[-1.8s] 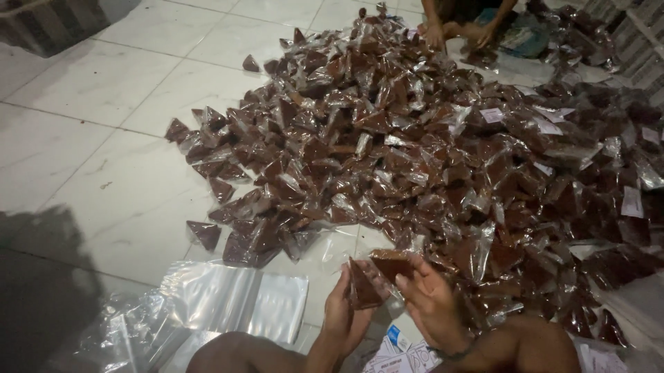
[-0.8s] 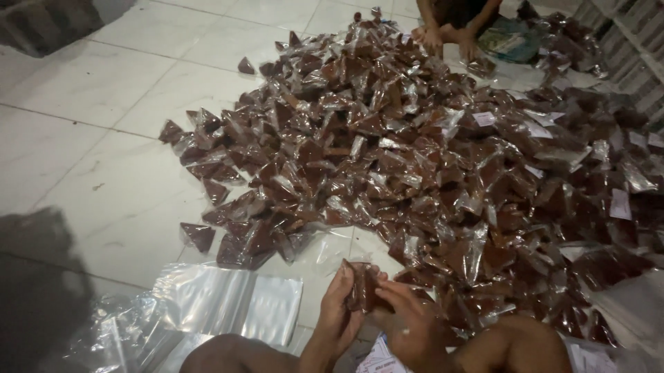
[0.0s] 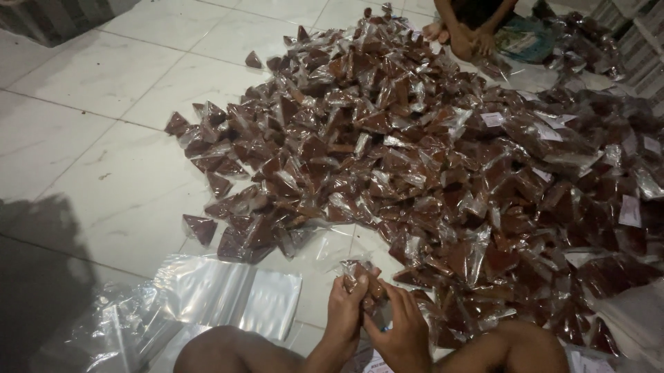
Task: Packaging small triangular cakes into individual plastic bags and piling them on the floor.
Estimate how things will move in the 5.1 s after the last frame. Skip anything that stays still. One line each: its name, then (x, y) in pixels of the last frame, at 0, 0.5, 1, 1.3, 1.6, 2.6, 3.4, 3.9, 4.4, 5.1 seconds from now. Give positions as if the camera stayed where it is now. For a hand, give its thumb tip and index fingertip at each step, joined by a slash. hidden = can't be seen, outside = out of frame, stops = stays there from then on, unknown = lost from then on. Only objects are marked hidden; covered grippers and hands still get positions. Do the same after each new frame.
clear plastic packaging bag: (344, 259) (348, 274) (354, 278) (350, 273) (347, 266) (351, 266) (363, 263) (356, 266) (365, 270) (361, 266)
wrapped triangular brown cake: (359, 278) (407, 290) (380, 306) (364, 290) hidden hidden hidden hidden hidden hidden
wrapped triangular brown cake: (373, 292) (420, 297) (388, 311) (370, 299) hidden hidden hidden hidden hidden hidden
wrapped triangular brown cake: hidden hidden hidden hidden hidden hidden hidden hidden (429, 279) (427, 298)
left hand: (359, 275)/(362, 274) (365, 303)/(347, 270) (354, 305)/(335, 278) (363, 307)/(334, 273) (363, 280)/(346, 258) (369, 318)/(361, 305) (369, 272)/(382, 275) (346, 261)/(369, 247) (387, 299)/(369, 253) (339, 270)/(367, 260)
right hand: (363, 318)/(383, 285) (411, 316)/(417, 281) (391, 324)/(385, 297) (374, 305)/(369, 292) (373, 299)/(367, 294) (375, 289)/(370, 272) (436, 233)/(432, 218) (452, 209)/(461, 186) (440, 286)/(437, 257) (431, 315)/(438, 298)

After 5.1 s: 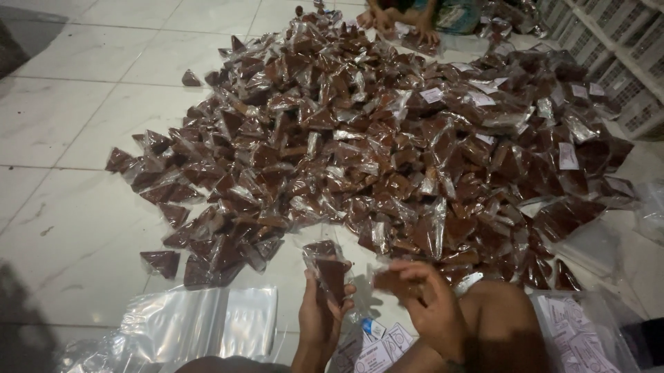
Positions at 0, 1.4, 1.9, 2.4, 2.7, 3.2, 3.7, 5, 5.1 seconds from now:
clear plastic packaging bag: (327, 264) (324, 265) (324, 269) (327, 264) (329, 266) (327, 268) (324, 264) (313, 253) (311, 254)
wrapped triangular brown cake: (332, 278) (341, 296) (358, 291) (392, 269) (397, 270) hidden hidden hidden hidden
wrapped triangular brown cake: (392, 281) (354, 303) (369, 298) (405, 272) (408, 272) hidden hidden hidden hidden
left hand: (304, 273)/(332, 257) (316, 276)/(342, 268) (335, 281)/(355, 268) (352, 297)/(346, 273) (349, 322)/(353, 313) (360, 315)/(355, 284) (361, 321)/(361, 300) (329, 270)/(320, 256) (321, 270)/(322, 261)
right hand: (399, 296)/(402, 278) (355, 318)/(357, 297) (365, 312)/(375, 291) (402, 283)/(402, 260) (406, 284)/(403, 263) (368, 318)/(365, 296) (352, 278)/(352, 266) (346, 259)/(338, 243) (345, 240)/(339, 230)

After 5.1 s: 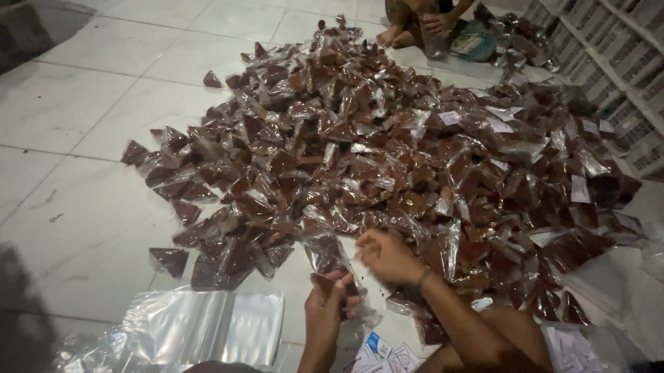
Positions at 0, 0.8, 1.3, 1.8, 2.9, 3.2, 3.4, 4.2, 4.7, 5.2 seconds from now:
clear plastic packaging bag: (330, 265) (331, 270) (329, 266) (336, 274) (334, 274) (333, 270) (336, 271) (339, 279) (337, 267) (335, 266)
wrapped triangular brown cake: (328, 286) (338, 294) (341, 293) (392, 296) (345, 307) hidden hidden hidden hidden hidden
wrapped triangular brown cake: hidden (381, 265) (356, 302) (405, 301) (352, 311) hidden hidden hidden hidden hidden
left hand: (339, 282)/(339, 273) (316, 277)/(334, 267) (329, 290)/(335, 271) (363, 323)/(342, 286) (353, 324)/(326, 311) (338, 311)/(336, 304) (361, 317)/(360, 314) (368, 322)/(364, 321) (367, 306)/(348, 302) (358, 320)/(352, 309)
right hand: (363, 255)/(358, 244) (380, 271)/(380, 247) (351, 324)/(360, 288) (392, 324)/(397, 295) (354, 318)/(345, 304) (354, 322)/(344, 309) (365, 318)/(361, 301) (361, 302)/(354, 290) (393, 363)/(394, 351) (399, 345)/(390, 342)

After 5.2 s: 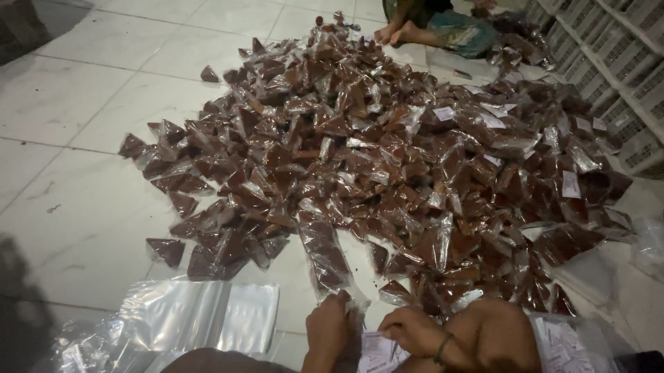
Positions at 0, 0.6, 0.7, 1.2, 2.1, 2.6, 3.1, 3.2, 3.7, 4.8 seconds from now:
clear plastic packaging bag: (328, 261) (328, 263) (328, 264) (325, 269) (327, 275) (327, 278) stops
small white paper label: hidden (378, 312) (375, 322) (360, 306) (332, 274) (323, 271) (319, 270) (320, 271) (316, 270) (314, 269)
wrapped triangular brown cake: hidden hidden hidden hidden hidden hidden hidden hidden (457, 236) (370, 323)
left hand: (351, 314)/(345, 303) (353, 313)/(349, 311) (354, 315)/(350, 309) (360, 328)/(358, 332) (374, 334)/(375, 338) (370, 330)/(370, 334) (351, 315)/(345, 317) (351, 322)/(339, 314) (363, 306)/(345, 298) (353, 297)/(362, 303)
right hand: (391, 337)/(383, 335) (393, 308)/(390, 310) (383, 313)/(382, 318) (365, 325)/(359, 322) (340, 293)/(347, 282) (356, 283)/(347, 289) (348, 293)/(350, 303) (352, 302)/(346, 293) (449, 246)/(457, 241) (396, 303)/(402, 285)

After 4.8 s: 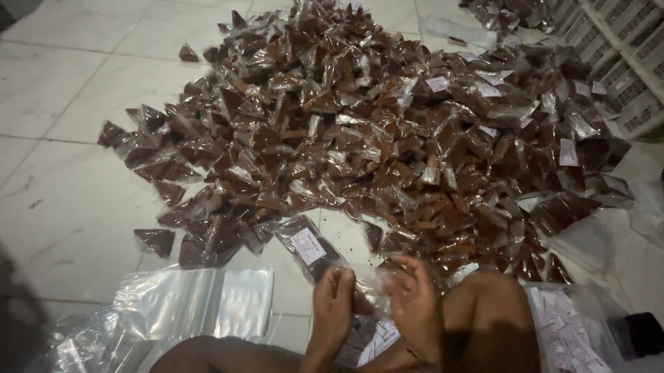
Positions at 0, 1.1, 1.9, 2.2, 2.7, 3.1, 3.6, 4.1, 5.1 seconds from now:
wrapped triangular brown cake: (365, 295) (353, 293) (349, 274) (342, 266) (323, 267) (326, 267) (327, 272) (333, 270) (361, 281)
wrapped triangular brown cake: (372, 236) (372, 236) (372, 236) (372, 236) (372, 235) (371, 232) (340, 281) (347, 276) (373, 284)
left hand: (348, 271)/(356, 277) (332, 264)/(347, 263) (359, 277)/(342, 254) (341, 269)/(349, 258) (301, 258)/(323, 251) (301, 256)/(329, 249) (304, 269)/(331, 251) (312, 267)/(325, 248) (349, 291)/(346, 285)
right hand: (391, 274)/(396, 257) (369, 303)/(364, 308) (359, 279)/(357, 280) (356, 276)/(352, 277) (378, 230)/(377, 229) (371, 242)/(373, 222) (337, 288)/(340, 273) (340, 295)/(347, 273) (370, 295)/(369, 280)

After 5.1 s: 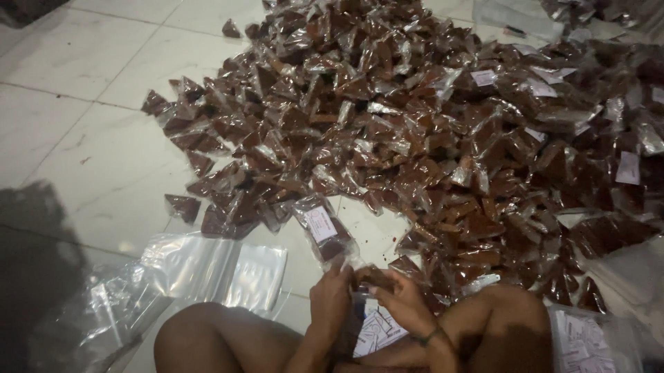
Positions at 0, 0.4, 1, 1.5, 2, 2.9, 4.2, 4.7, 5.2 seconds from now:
clear plastic packaging bag: (328, 234) (324, 237) (328, 241) (328, 241) (369, 271) (364, 314) (391, 317) (399, 330) (397, 334)
left hand: (353, 284)/(351, 278) (359, 290)/(358, 259) (363, 298)/(367, 295) (350, 292)/(328, 270) (338, 251)/(330, 211) (359, 291)/(375, 290) (386, 302)/(389, 310) (384, 319)/(380, 322) (376, 331)/(359, 333)
right hand: (374, 292)/(376, 276) (363, 293)/(361, 268) (370, 278)/(370, 259) (354, 279)/(359, 264) (372, 274)/(373, 260) (381, 338)/(369, 301) (425, 291)/(413, 280) (439, 310)/(435, 304) (437, 325)/(434, 333)

